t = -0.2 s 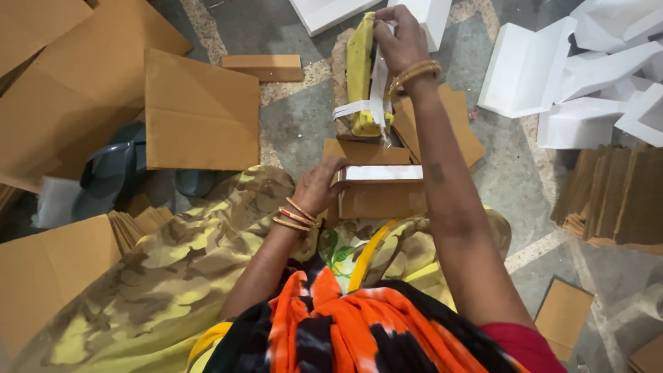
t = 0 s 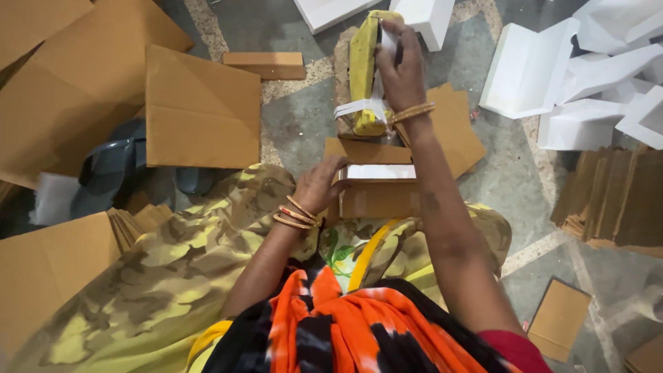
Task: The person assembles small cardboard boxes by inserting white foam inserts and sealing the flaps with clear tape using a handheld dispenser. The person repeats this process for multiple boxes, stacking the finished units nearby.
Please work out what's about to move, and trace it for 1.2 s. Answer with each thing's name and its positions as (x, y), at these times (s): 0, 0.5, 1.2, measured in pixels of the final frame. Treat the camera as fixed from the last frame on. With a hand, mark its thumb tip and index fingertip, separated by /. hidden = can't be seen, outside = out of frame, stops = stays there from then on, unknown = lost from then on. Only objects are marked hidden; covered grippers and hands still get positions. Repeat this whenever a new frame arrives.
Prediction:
left hand: (348, 183)/(348, 162) (347, 183)/(347, 163) (358, 164)/(348, 124)
right hand: (376, 48)/(385, 21) (374, 71)/(394, 37) (370, 82)/(397, 37)

